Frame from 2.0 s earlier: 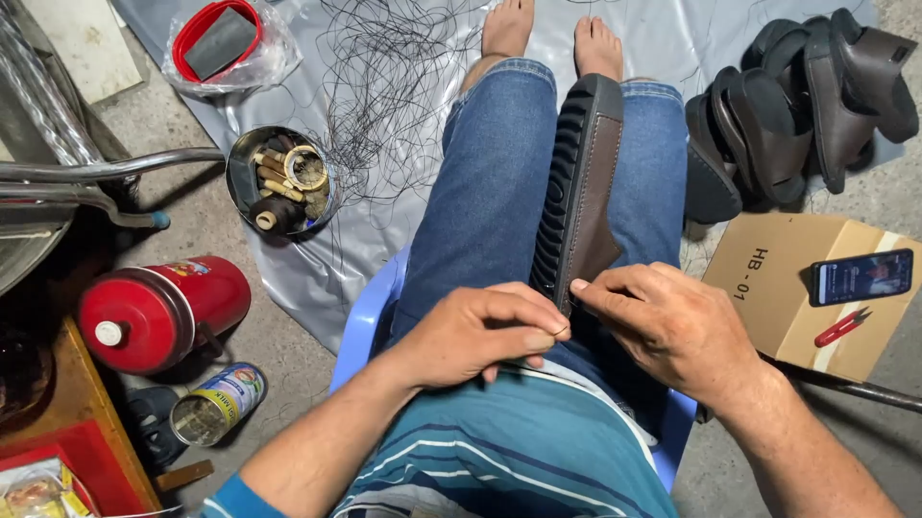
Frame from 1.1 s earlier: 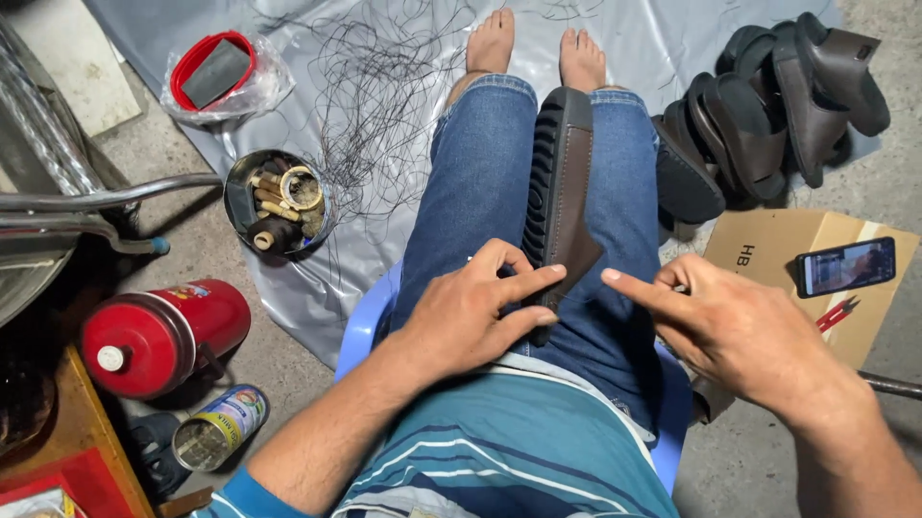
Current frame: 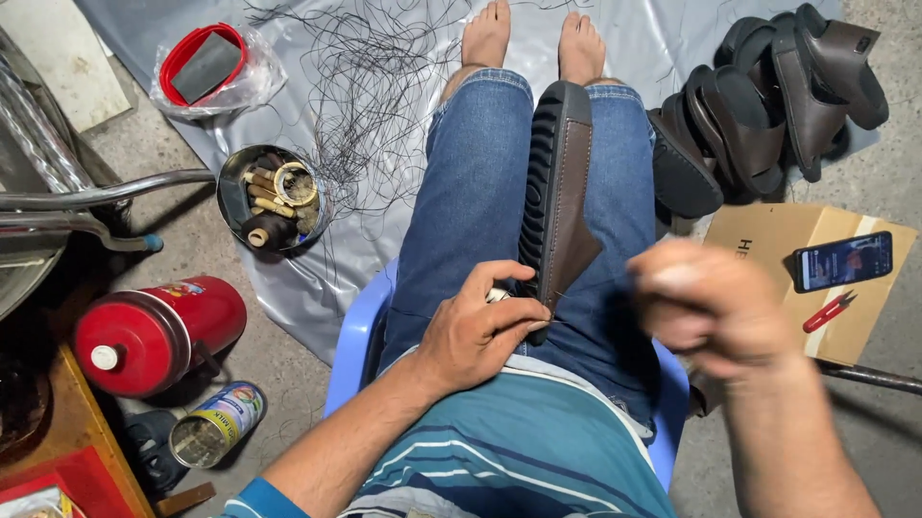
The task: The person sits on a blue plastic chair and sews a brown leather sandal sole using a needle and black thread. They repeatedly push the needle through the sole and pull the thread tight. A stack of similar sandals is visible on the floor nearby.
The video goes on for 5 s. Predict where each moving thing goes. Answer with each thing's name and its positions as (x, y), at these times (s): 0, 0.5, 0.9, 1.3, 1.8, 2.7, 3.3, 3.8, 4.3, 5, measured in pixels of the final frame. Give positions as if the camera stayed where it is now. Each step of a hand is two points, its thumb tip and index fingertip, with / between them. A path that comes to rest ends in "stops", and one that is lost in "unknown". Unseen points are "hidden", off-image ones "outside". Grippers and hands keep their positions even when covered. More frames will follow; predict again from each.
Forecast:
sewing awl needle: (585, 306) (580, 307) (590, 286) (599, 299) (571, 283) (566, 280) (560, 274) (556, 277) (585, 284) (587, 286)
black sewing thread: (588, 302) (561, 303) (541, 295) (558, 285) (526, 288) hidden hidden (525, 292) hidden hidden
left hand: (535, 321)/(542, 315) (505, 308)/(518, 273) (464, 403)/(495, 413) (508, 293)/(539, 267) (497, 288)/(499, 239) (546, 307)/(551, 241) (546, 301)/(544, 229) (498, 334)/(510, 326) (518, 303)/(564, 267) (554, 291)/(567, 282)
right hand: (631, 295)/(625, 299) (580, 327)/(572, 288) (566, 280)/(555, 270) (573, 291)/(565, 282) (612, 308)/(564, 275) (595, 314)/(563, 272) (567, 287)/(560, 277) (591, 303)/(562, 275) (589, 313)/(563, 281) (581, 292)/(572, 261)

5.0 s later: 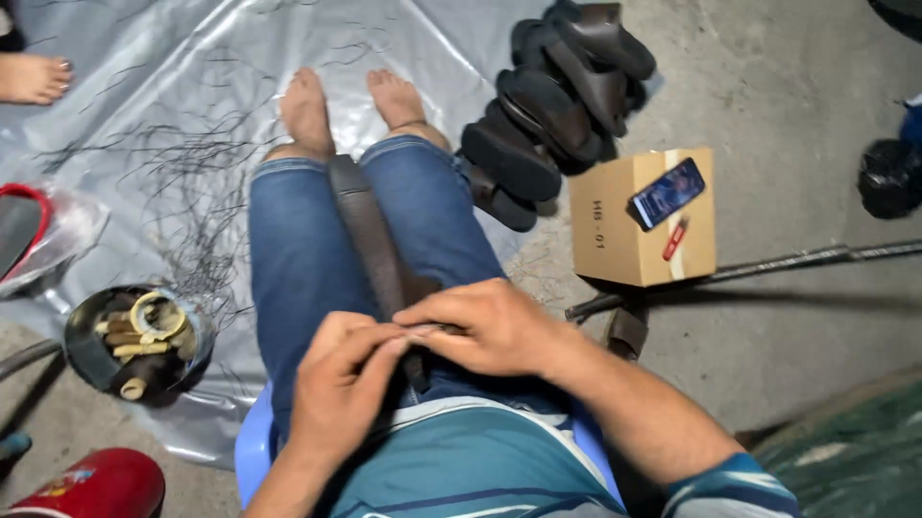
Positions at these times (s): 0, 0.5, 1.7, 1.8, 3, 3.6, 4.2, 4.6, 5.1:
brown leather sandal with black sole: (377, 259) (387, 261) (368, 271) (373, 266) (378, 277) (381, 278) (387, 285) (380, 280) (389, 273)
sewing awl needle: (425, 331) (420, 344) (437, 300) (440, 297) hidden hidden hidden (406, 333) (416, 336)
black sewing thread: hidden (401, 347) hidden hidden hidden hidden hidden (367, 357) hidden
left hand: (402, 346)/(412, 331) (403, 373)/(404, 358) (395, 402)/(373, 334) (384, 368)/(380, 326) (412, 354)/(347, 294) (423, 353)/(356, 287) (275, 374)/(300, 396) (370, 392)/(352, 328) (393, 383)/(369, 318)
right hand: (421, 340)/(404, 313) (428, 351)/(433, 340) (413, 297)/(401, 292) (417, 295)/(405, 295) (648, 183)/(711, 202) (648, 196)/(709, 205) (456, 357)/(455, 350) (456, 350)/(402, 324) (459, 342)/(409, 331)

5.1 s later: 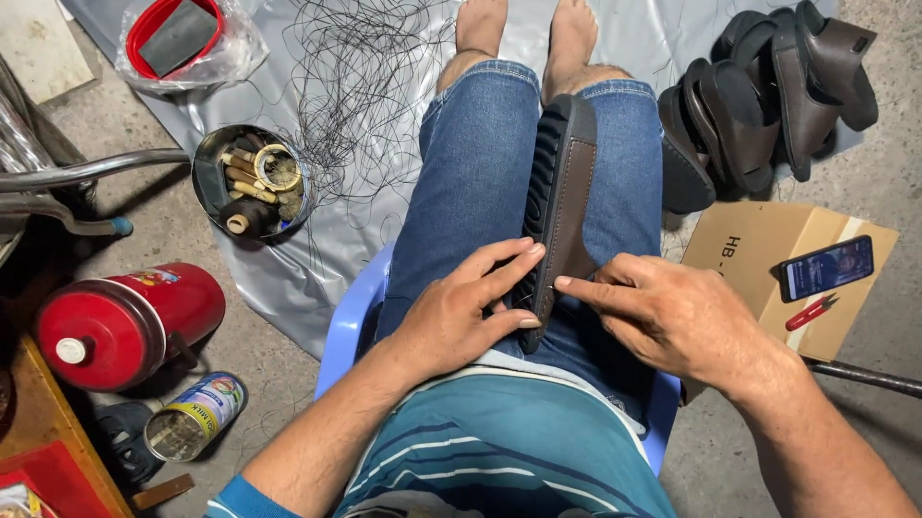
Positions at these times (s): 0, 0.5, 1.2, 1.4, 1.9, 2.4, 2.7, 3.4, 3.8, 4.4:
sewing awl needle: (565, 289) (565, 290) (559, 287) (559, 284) (564, 284) (561, 285) (574, 295) (606, 319) (605, 307) (604, 293)
black sewing thread: hidden hidden hidden hidden (510, 308) (537, 283) (585, 280) (565, 304) (597, 303) (559, 292)
left hand: (528, 323)/(539, 251) (529, 323)/(543, 253) (536, 317)/(545, 250) (543, 314)/(548, 245) (488, 325)/(493, 320) (524, 302)/(537, 271) (521, 306)/(567, 269) (550, 301)/(559, 291) (536, 326)/(548, 319) (504, 343)/(516, 342)
right hand: (607, 314)/(561, 281) (605, 317)/(561, 283) (588, 298)/(563, 283) (577, 293)/(564, 280) (594, 304)/(568, 282) (589, 310)/(565, 280) (650, 336)/(598, 277) (572, 316)/(564, 313) (689, 302)/(674, 299) (580, 288)/(574, 280)

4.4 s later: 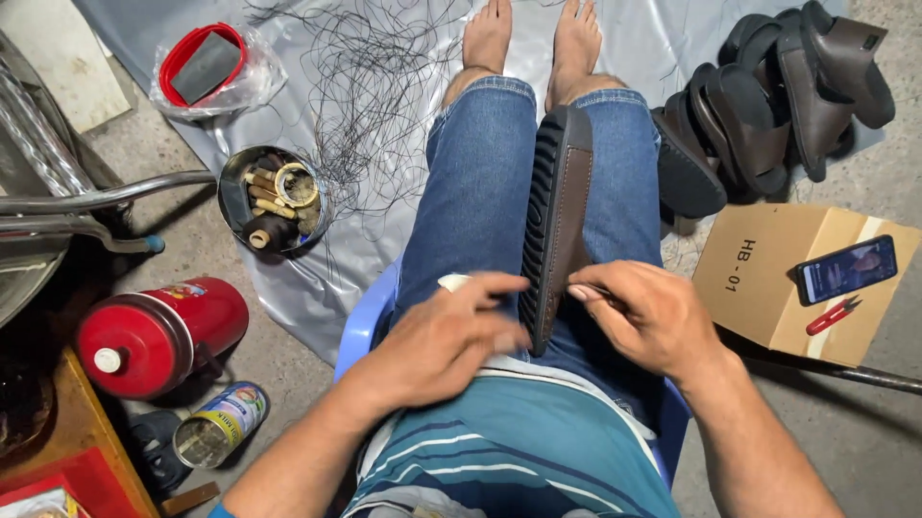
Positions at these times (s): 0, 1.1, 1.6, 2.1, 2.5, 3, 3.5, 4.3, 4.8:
sewing awl needle: (601, 295) (572, 284) (568, 280) (564, 280) (565, 279) (583, 283) (644, 299) (619, 275) (604, 261)
black sewing thread: (556, 295) (528, 287) hidden hidden hidden hidden (590, 269) (599, 284) (555, 273)
left hand: (502, 344)/(514, 344) (500, 287)/(504, 236) (547, 313)/(551, 234) (546, 310)/(546, 231) (514, 325)/(523, 326) (514, 299)/(569, 256) (567, 290)/(575, 278) (527, 312)/(542, 297) (499, 364)/(528, 345)
right hand: (577, 291)/(571, 284) (618, 310)/(565, 278) (594, 311)/(564, 273) (577, 292)/(566, 275) (592, 304)/(564, 275) (603, 317)/(571, 276) (624, 317)/(602, 248) (872, 224)/(883, 218) (577, 257)/(569, 248)

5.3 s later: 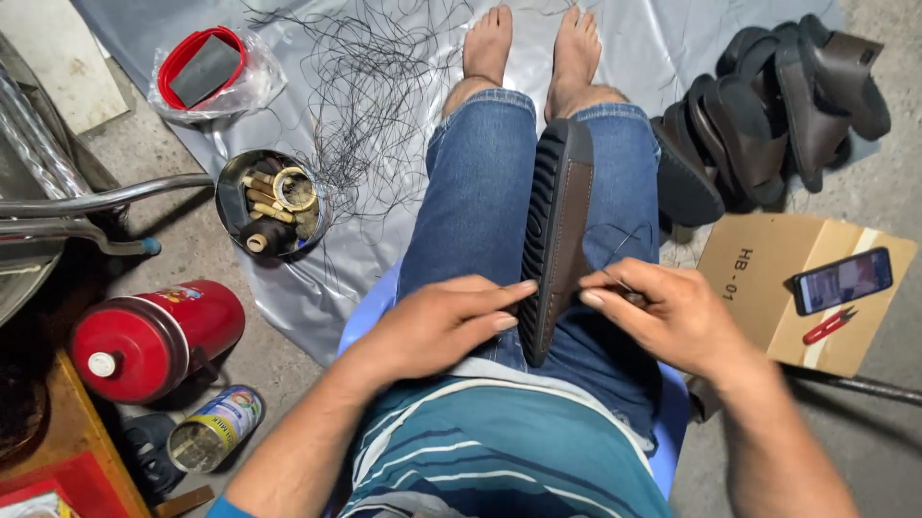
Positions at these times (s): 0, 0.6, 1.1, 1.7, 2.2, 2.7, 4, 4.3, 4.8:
sewing awl needle: (619, 295) (571, 289) (570, 286) (559, 283) (561, 300) (565, 294) (598, 308) (602, 305) (609, 302)
black sewing thread: (612, 248) (618, 244) (626, 245) (615, 240) (625, 257) (625, 247) (608, 273) (598, 302) (575, 307)
left hand: (499, 310)/(526, 285) (539, 313)/(545, 238) (544, 312)/(550, 240) (548, 312)/(551, 236) (502, 323)/(509, 312) (525, 305)/(533, 292) (547, 321)/(554, 310) (539, 333)/(549, 326) (505, 321)/(525, 303)
right hand: (591, 298)/(584, 275) (611, 304)/(565, 275) (601, 318)/(567, 278) (572, 295)/(556, 277) (580, 324)/(558, 296) (591, 316)/(565, 290) (582, 317)/(577, 312) (669, 281)/(656, 277) (595, 303)/(586, 291)

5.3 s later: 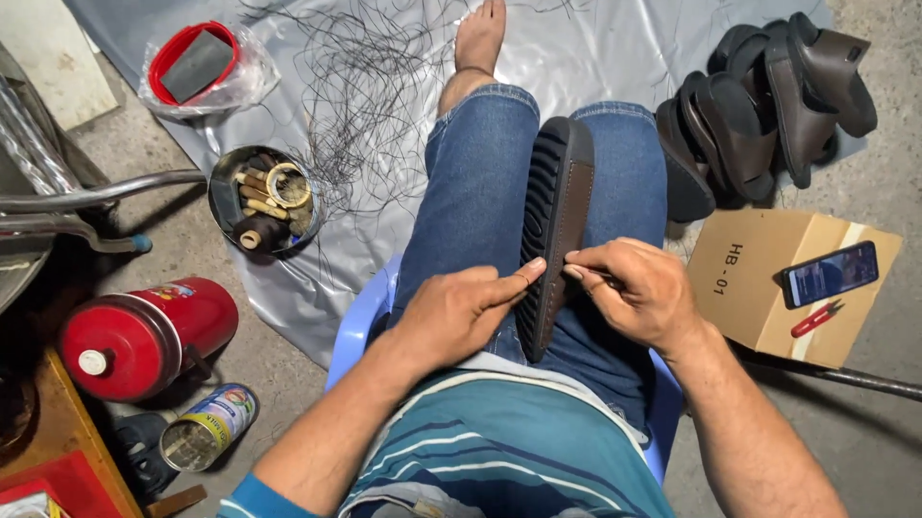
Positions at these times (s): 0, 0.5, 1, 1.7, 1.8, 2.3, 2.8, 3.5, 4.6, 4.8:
sewing awl needle: (598, 275) (567, 283) (569, 276) (557, 272) (558, 271) (562, 274) (685, 283) (583, 280) (597, 261) (597, 261)
black sewing thread: (559, 285) (519, 287) hidden hidden hidden (540, 286) (603, 262) (566, 279) (552, 272) (555, 273)
left hand: (520, 300)/(540, 273) (412, 237)/(402, 223) (539, 311)/(544, 235) (547, 304)/(544, 224) (539, 301)/(536, 228) (523, 296)/(532, 290) (537, 295)/(561, 252) (546, 310)/(554, 298) (500, 356)/(526, 343) (535, 316)/(538, 255)
right hand: (573, 268)/(567, 261) (612, 306)/(566, 272) (612, 298)/(564, 269) (571, 281)/(557, 268) (573, 283)/(562, 270) (590, 298)/(562, 267) (680, 303)/(630, 244) (583, 286)/(582, 276) (575, 263)/(569, 256) (574, 260)/(570, 251)

